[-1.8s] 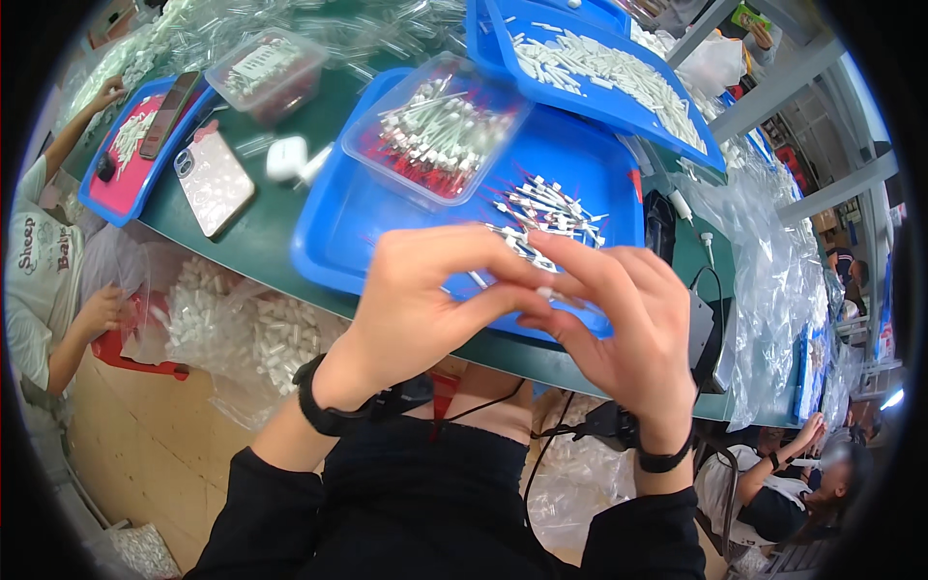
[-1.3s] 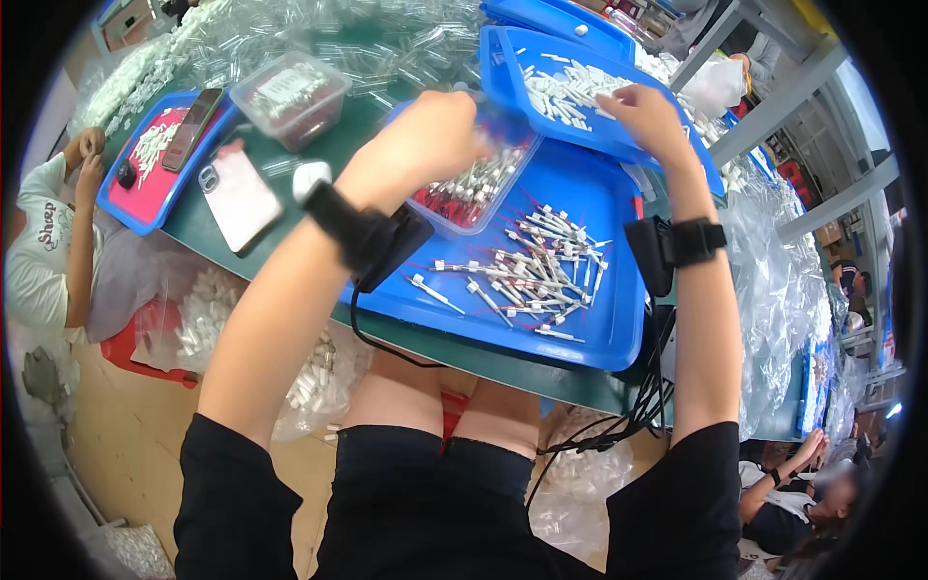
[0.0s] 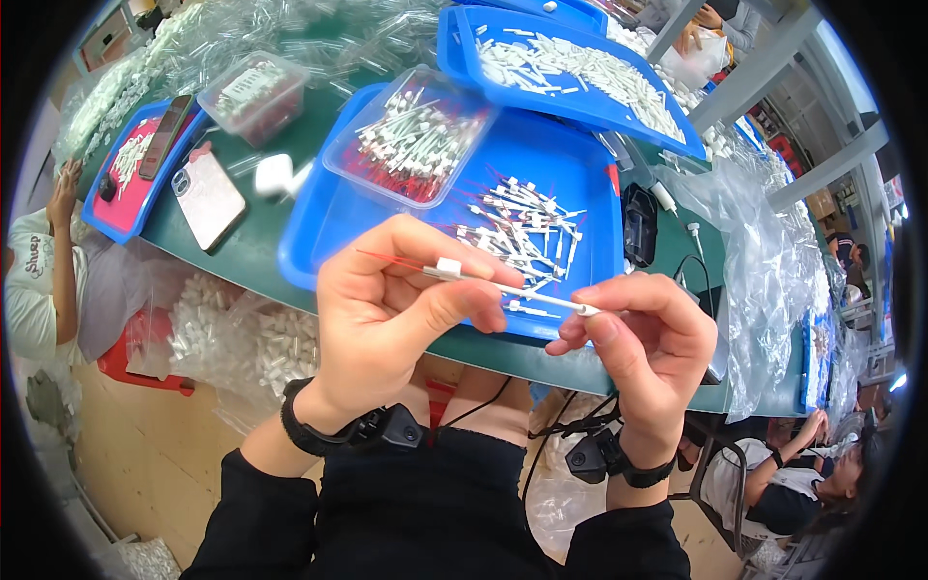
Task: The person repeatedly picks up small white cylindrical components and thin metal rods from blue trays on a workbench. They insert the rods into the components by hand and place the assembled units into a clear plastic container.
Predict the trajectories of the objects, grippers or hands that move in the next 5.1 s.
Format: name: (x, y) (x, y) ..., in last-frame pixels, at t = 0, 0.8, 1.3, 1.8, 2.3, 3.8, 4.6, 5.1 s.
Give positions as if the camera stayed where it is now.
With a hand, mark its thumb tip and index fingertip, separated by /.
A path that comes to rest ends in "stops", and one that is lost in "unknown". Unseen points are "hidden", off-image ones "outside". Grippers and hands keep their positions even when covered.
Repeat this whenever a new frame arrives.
white component with red wires: (452, 270) (520, 326) (514, 269) hidden hidden hidden hidden hidden
small white sleeve: (586, 310) (546, 328) hidden hidden hidden hidden hidden hidden
white component with red wires: hidden hidden hidden hidden (413, 59) (513, 315) hidden hidden
left hand: (485, 287)/(466, 270) (502, 329)/(517, 311) (483, 282)/(491, 250) (446, 133)/(439, 122) (414, 62)/(431, 50) (483, 320)/(495, 302) (447, 133)/(444, 127) (429, 102)/(419, 97)
right hand: (586, 325)/(581, 295) (546, 331)/(552, 317) (532, 283)/(530, 247) (545, 88)/(556, 91) (549, 63)/(550, 56) (538, 323)/(545, 309) (569, 65)/(586, 66) (531, 75)/(533, 70)

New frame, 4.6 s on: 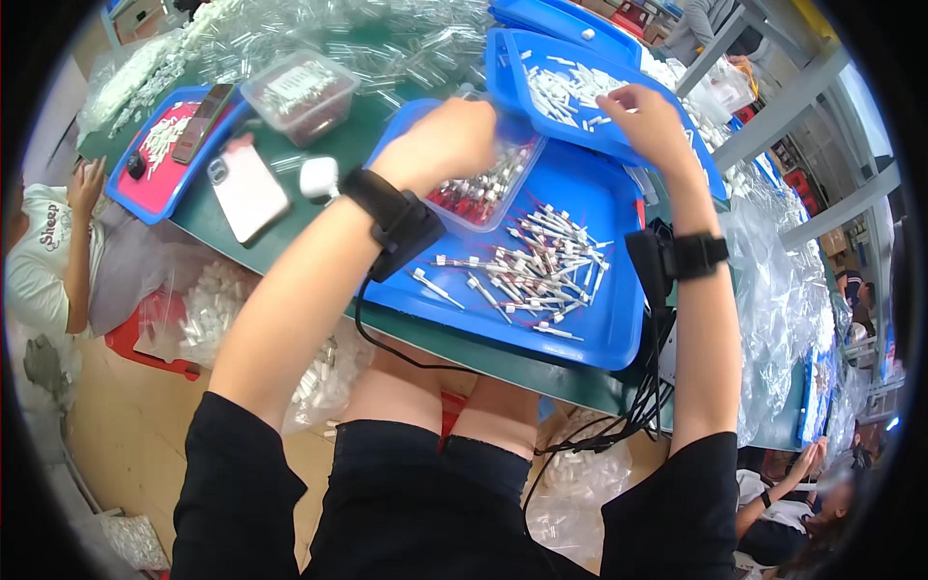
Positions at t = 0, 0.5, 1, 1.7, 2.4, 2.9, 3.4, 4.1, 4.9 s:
white component with red wires: hidden (480, 111) (462, 206) (509, 332) (531, 338) (532, 331) (535, 336) (505, 377) hidden
left hand: (481, 156)/(478, 149) (469, 126)/(459, 119) (485, 247)/(488, 216) (531, 342)/(536, 311) (505, 334)/(525, 326) (504, 326)/(521, 317) (503, 330)/(525, 321) (485, 383)/(496, 362) (446, 159)/(432, 150)
right hand: (599, 99)/(614, 100) (562, 105)/(564, 100) (592, 271)/(586, 239) (569, 346)/(579, 336) (544, 345)/(556, 330) (544, 333)/(553, 321) (547, 341)/(555, 327) (524, 383)/(521, 360) (589, 101)/(608, 112)

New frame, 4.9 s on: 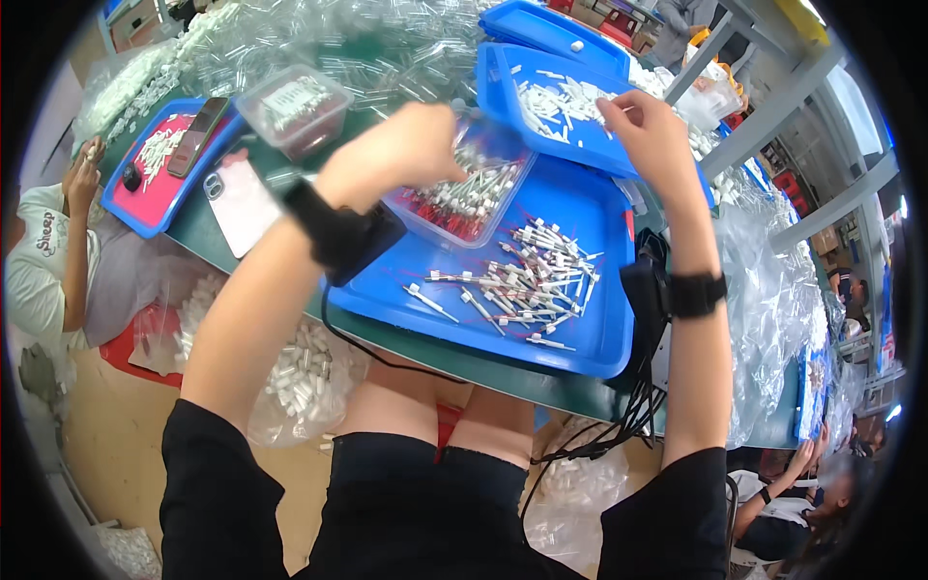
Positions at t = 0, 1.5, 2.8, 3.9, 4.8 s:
white component with red wires: hidden (430, 297) (539, 343) (516, 260) hidden
left hand: (450, 175)/(437, 166) (485, 307)/(464, 287) (528, 343)/(539, 329) (488, 241)/(491, 215) (450, 186)/(448, 182)
right hand: (588, 119)/(606, 129) (576, 263)/(578, 241) (573, 359)/(575, 343) (530, 290)/(527, 282) (537, 125)/(548, 124)

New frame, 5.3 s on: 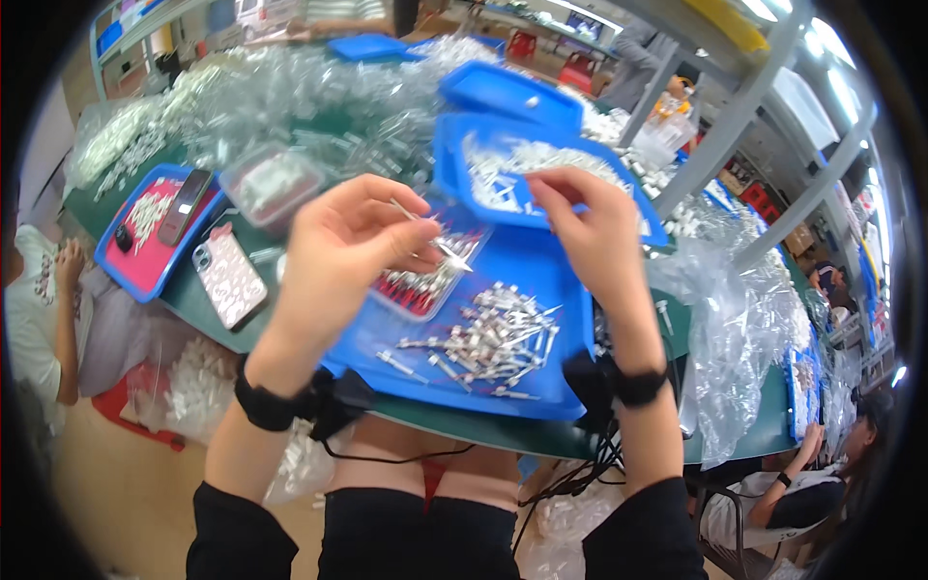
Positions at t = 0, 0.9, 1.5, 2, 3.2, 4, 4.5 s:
white component with red wires: (447, 252) (536, 380) (508, 362) (506, 388) hidden hidden hidden
small white sleeve: hidden hidden hidden hidden hidden (506, 316) (551, 398)
left hand: (426, 223)/(421, 208) (500, 386)/(518, 374) (477, 372)/(490, 354) (485, 386)/(499, 373) (418, 257)/(414, 253) (490, 322)/(503, 317) (509, 371)/(517, 353)
right hand: (538, 190)/(532, 181) (558, 383)/(558, 367) (559, 370)/(562, 358) (527, 391)/(534, 383) (508, 185)/(522, 171) (518, 326)/(510, 310) (564, 392)/(557, 406)

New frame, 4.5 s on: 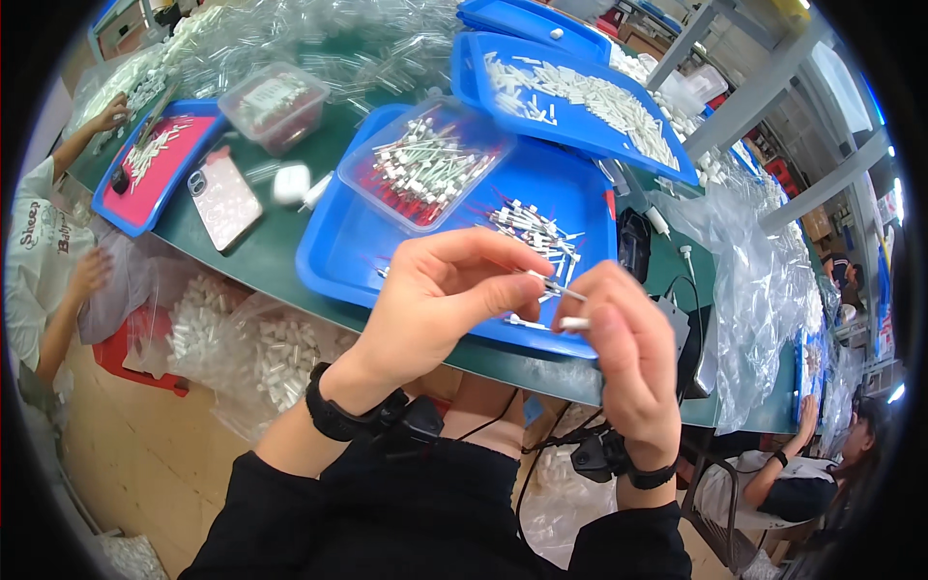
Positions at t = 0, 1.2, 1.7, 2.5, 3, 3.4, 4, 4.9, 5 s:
white component with red wires: (548, 284) (511, 300) (528, 328) (519, 224) (504, 193) hidden hidden hidden hidden
small white sleeve: (574, 323) (593, 326) (549, 330) hidden hidden hidden hidden hidden hidden
white component with red wires: hidden hidden hidden hidden hidden hidden (451, 122) (541, 292) (536, 296)
left hand: (527, 288)/(537, 269) (496, 305)/(503, 287) (513, 334)/(516, 317) (497, 229)/(497, 205) (477, 204)/(482, 169) (427, 159)/(425, 152) (435, 134)/(439, 128) (487, 296)/(527, 276) (492, 293)/(527, 268)
right hand: (590, 317)/(579, 334) (598, 334)/(590, 315) (551, 333)/(561, 324) (510, 248)/(515, 230) (499, 218)/(503, 214) (543, 157)/(564, 162) (564, 89)/(572, 81) (564, 305)/(556, 285) (561, 299)/(557, 279)

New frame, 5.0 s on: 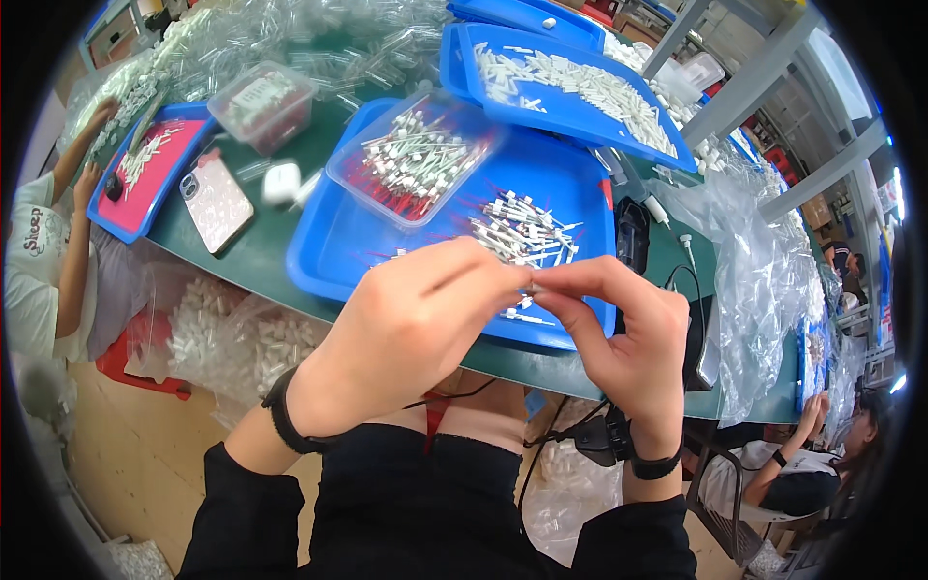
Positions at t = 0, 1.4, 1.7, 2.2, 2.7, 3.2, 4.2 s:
white component with red wires: hidden hidden hidden hidden (425, 108) (404, 194) (480, 298)
small white sleeve: hidden hidden hidden hidden hidden (553, 244) (573, 315)
left hand: (484, 288)/(519, 261) (427, 179)/(420, 164) (424, 172)/(423, 170) (462, 177)/(455, 163) (425, 110)/(418, 113) (415, 199)/(405, 186) (489, 296)/(463, 281)
right hand: (555, 292)/(551, 272) (551, 114)/(572, 111) (515, 98)/(527, 102) (521, 108)/(535, 93) (515, 108)/(523, 87) (563, 263)/(568, 231) (587, 326)/(603, 296)

